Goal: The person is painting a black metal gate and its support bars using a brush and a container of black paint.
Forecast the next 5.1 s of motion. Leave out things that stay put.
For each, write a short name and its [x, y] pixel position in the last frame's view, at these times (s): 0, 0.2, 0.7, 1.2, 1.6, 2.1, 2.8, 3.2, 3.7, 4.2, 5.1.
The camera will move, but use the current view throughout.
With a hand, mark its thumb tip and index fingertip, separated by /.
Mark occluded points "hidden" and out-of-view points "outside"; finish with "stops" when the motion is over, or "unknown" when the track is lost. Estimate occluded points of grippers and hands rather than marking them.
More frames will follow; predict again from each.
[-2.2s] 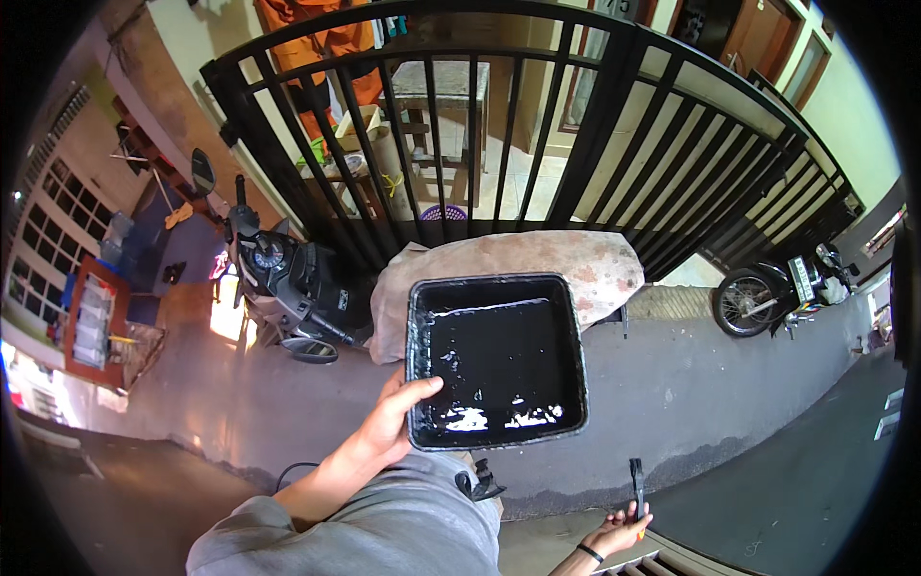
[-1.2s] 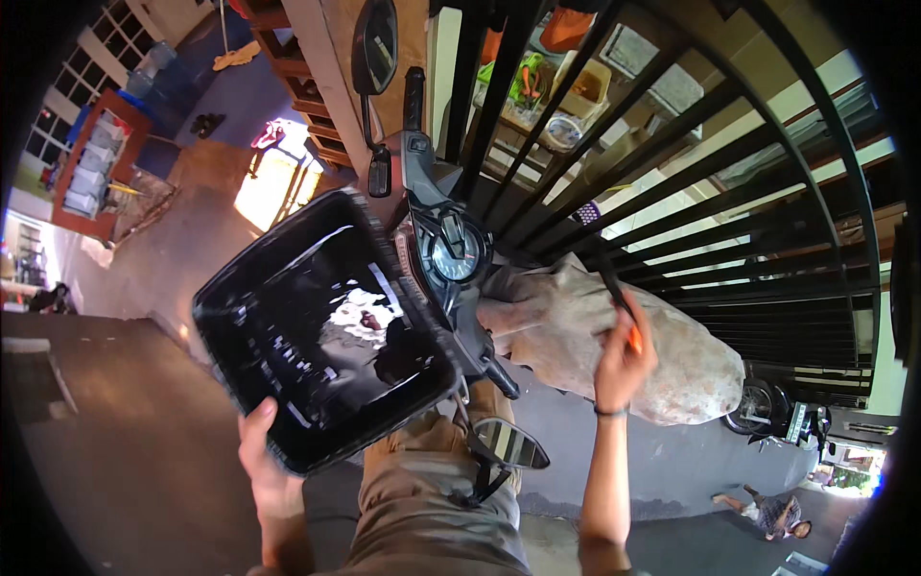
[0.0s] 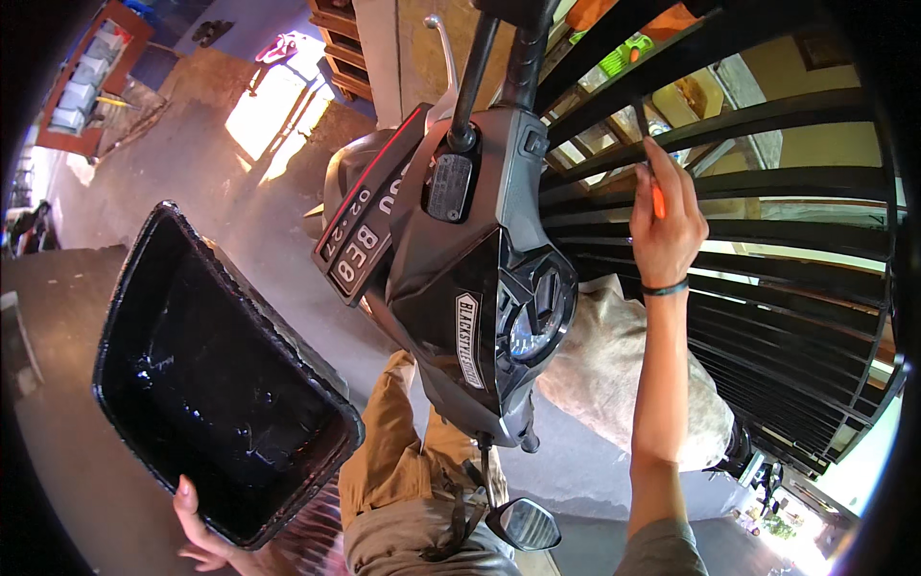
black square paint container: [220, 377] [221, 384] [238, 372] [311, 365] [325, 347] [359, 345] [394, 357] [489, 406] [556, 474] [580, 493] [605, 563]
black paintbrush with orange tip: [646, 151] [589, 160] [704, 188] [725, 364] [742, 377] [750, 338] [734, 346] [788, 339] [753, 395] [772, 373] [713, 474]
left hand: [184, 488]/[185, 452] [177, 487]/[184, 444] [177, 482]/[196, 437] [247, 423]/[237, 384] [231, 419]/[222, 388] [271, 434]/[256, 402] [304, 470]/[287, 437] [422, 533]/[371, 478] [541, 573]/[480, 562] outside/[532, 572] outside
right hand: [629, 169]/[634, 142] [592, 180]/[594, 154] [684, 207]/[700, 177] [718, 371]/[727, 360] [740, 381]/[744, 375] [748, 343]/[754, 339] [726, 354]/[738, 345] [777, 345]/[790, 335] [744, 401]/[756, 393] [765, 380]/[773, 373] [703, 485]/[714, 478]

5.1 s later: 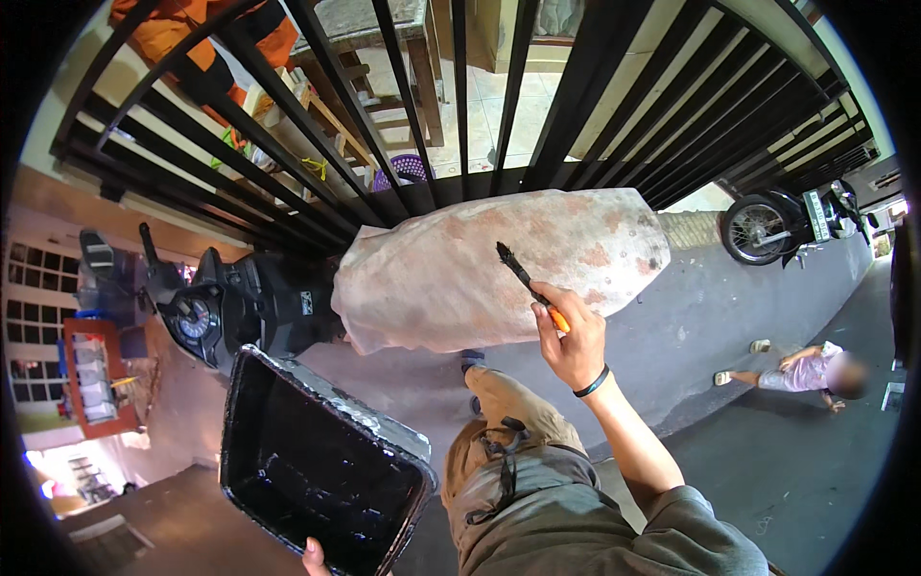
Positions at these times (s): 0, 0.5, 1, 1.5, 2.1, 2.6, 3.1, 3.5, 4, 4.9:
black square paint container: [325, 464] [452, 518] [685, 353] [749, 267] [759, 229] [789, 246] [808, 236] [807, 259] [798, 313] [757, 323]
black paintbrush with orange tip: [530, 285] [691, 345] [841, 273] [835, 84] [831, 88] [865, 175] [847, 227] [845, 251] [841, 305] [810, 275]
left hand: [305, 541]/[314, 510] outside/[418, 557] [670, 436]/[650, 397] [755, 329]/[727, 303] [791, 280]/[762, 264] [801, 279]/[781, 274] [812, 260]/[789, 245] [811, 286]/[786, 270] [799, 346]/[775, 332] [770, 367]/[740, 359]
right hand: [539, 310]/[539, 288] [707, 356]/[699, 346] [863, 264]/[848, 264] [833, 80]/[838, 69] [829, 86]/[831, 72] [875, 163]/[864, 164] [862, 215]/[853, 221] [859, 240]/[850, 245] [859, 294]/[846, 292] [818, 257]/[816, 262]

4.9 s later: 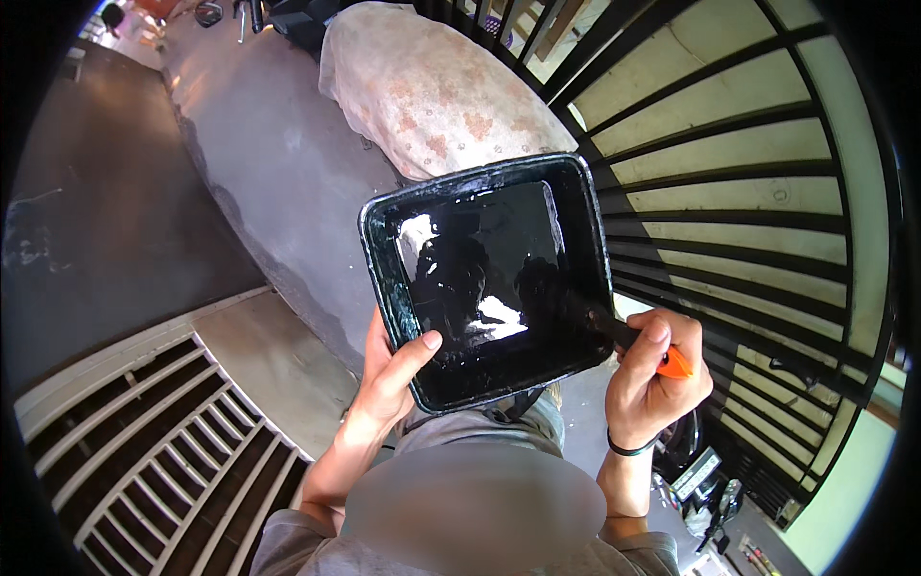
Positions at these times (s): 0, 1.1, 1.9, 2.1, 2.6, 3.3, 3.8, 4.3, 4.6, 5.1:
black square paint container: [486, 281] [423, 81] [354, 116] [357, 116] [365, 118] [351, 132] [344, 137] [345, 129] stops
black paintbrush with orange tip: [612, 325] [631, 97] [568, 83] [556, 89] [562, 88] [553, 90] [548, 95] [564, 91] [571, 81] [571, 78]
left hand: [434, 337]/[427, 285] [360, 94]/[369, 92] [292, 118]/[298, 133] [295, 116]/[299, 134] [296, 117]/[303, 134] [273, 132]/[284, 146] [260, 142]/[273, 155] [265, 131]/[279, 144] [267, 129]/[282, 139] [267, 126]/[281, 136]
right hand: [650, 319]/[640, 329] [656, 128]/[636, 115] [565, 90]/[565, 79] [557, 95]/[559, 85] [561, 93]/[564, 83] [548, 92]/[553, 86] [546, 94]/[549, 87] [563, 94]/[565, 83] [563, 99]/[564, 85] [561, 90]/[562, 76]

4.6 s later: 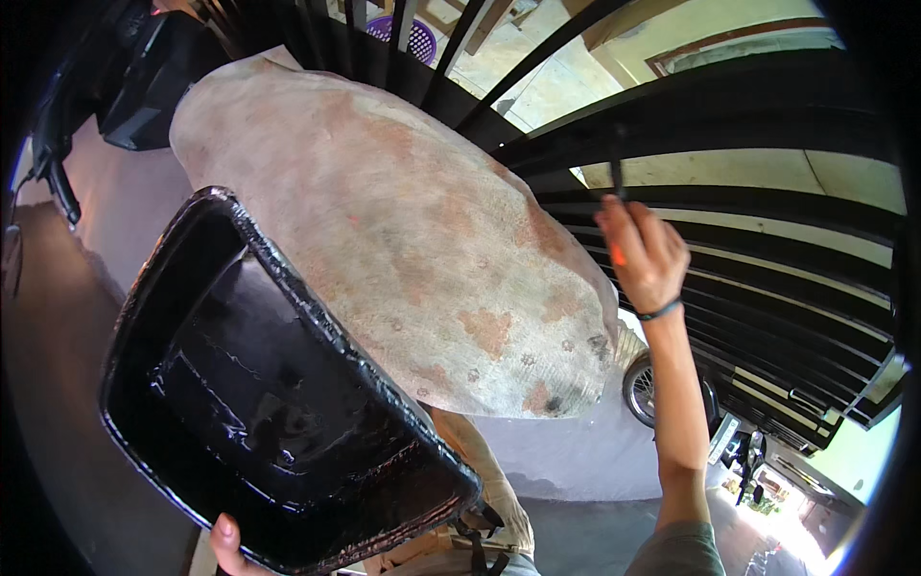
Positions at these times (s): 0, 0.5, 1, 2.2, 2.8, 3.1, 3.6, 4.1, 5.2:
black square paint container: [278, 393] [275, 397] [257, 404] [212, 374] [219, 371] [218, 377] [204, 385] [200, 386] [190, 387]
black paintbrush with orange tip: [616, 187] [624, 192] [621, 181] [590, 189] [584, 166] [429, 74] [409, 80] [395, 77] [487, 97]
left hand: [205, 512]/[213, 456] [203, 513]/[208, 455] [193, 513]/[198, 460] [147, 475]/[161, 425] [146, 472]/[162, 425] [152, 479]/[168, 429] [165, 473]/[185, 452] [158, 469]/[178, 451] [149, 470]/[167, 438]
right hand: [601, 219]/[608, 203] [603, 211]/[613, 196] [612, 186]/[619, 167] [593, 206]/[593, 191] [574, 192]/[580, 170] [424, 78]/[430, 72] [403, 83]/[419, 83] [392, 78]/[414, 76] [490, 114]/[494, 97]

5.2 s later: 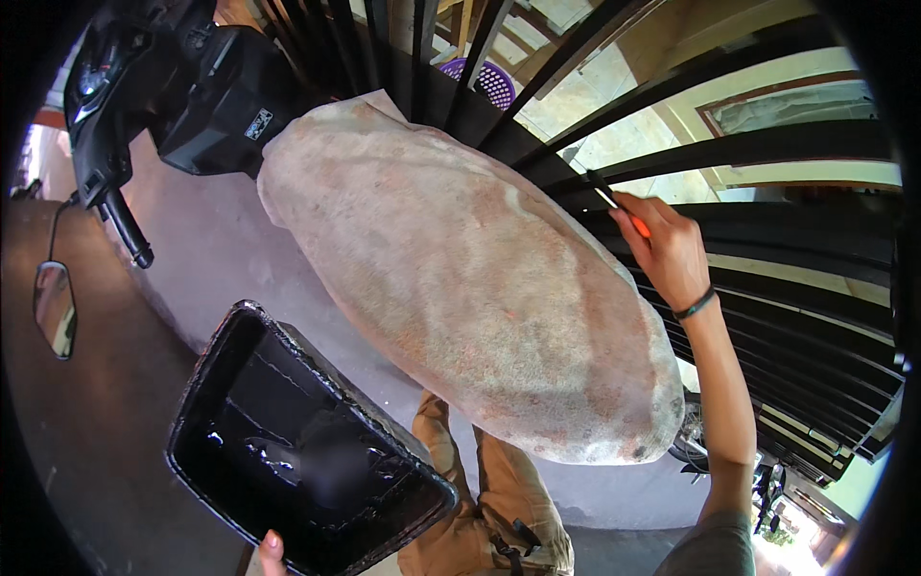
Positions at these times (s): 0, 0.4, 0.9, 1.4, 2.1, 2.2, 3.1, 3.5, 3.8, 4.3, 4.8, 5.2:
black square paint container: [299, 446] [302, 441] [307, 438] [307, 442] [420, 535] [459, 555] outside outside [526, 571] [361, 409] [378, 349] [414, 345]
black paintbrush with orange tip: [613, 202] [555, 179] [566, 192] [644, 292] [681, 536] [682, 559] outside outside outside [591, 561] [623, 525] [766, 517]
left hand: [262, 531]/[267, 491] [264, 528]/[267, 498] [256, 528]/[263, 480] [263, 530]/[266, 481] outside/[354, 541] outside/[390, 557] outside outside outside/[447, 553] [293, 481]/[279, 393] [297, 418]/[294, 335] [328, 429]/[317, 337]
right hand: [615, 220]/[618, 202] [547, 183]/[549, 171] [566, 201]/[568, 183] [653, 317]/[659, 287] [710, 572]/[698, 545] outside/[698, 569] outside outside outside outside/[656, 560] [741, 538]/[670, 528] unknown

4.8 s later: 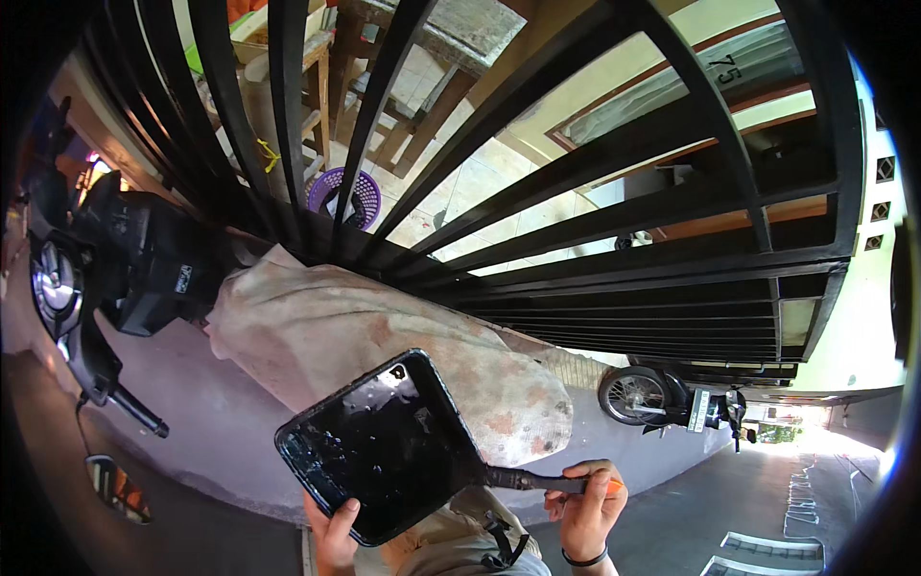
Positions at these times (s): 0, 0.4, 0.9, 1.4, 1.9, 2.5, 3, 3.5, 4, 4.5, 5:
black square paint container: [377, 446] [400, 439] [406, 426] [356, 428] [379, 399] [400, 374] [388, 353] [389, 333] [395, 320] [399, 317] [374, 329]
black paintbrush with orange tip: [540, 482] [612, 458] [539, 476] [508, 515] [497, 510] [515, 492] [491, 467] [491, 411] [483, 403] [522, 399] [675, 282]
left hand: [354, 501]/[322, 457] [382, 496]/[344, 454] [370, 484]/[340, 426] [305, 484]/[280, 404] [322, 452]/[299, 377] [349, 422]/[327, 353] [341, 400]/[321, 333] [339, 383]/[319, 323] [344, 369]/[326, 308] [350, 368]/[329, 304] [320, 383]/[299, 323]
right hand: [606, 470]/[570, 477] [692, 462]/[655, 454] [570, 463]/[557, 467] [548, 504]/[530, 510] [540, 549]/[528, 520] [538, 552]/[540, 509] [519, 512]/[518, 482] [564, 447]/[535, 436] [564, 449]/[531, 434] [594, 446]/[562, 425] [697, 300]/[698, 283]

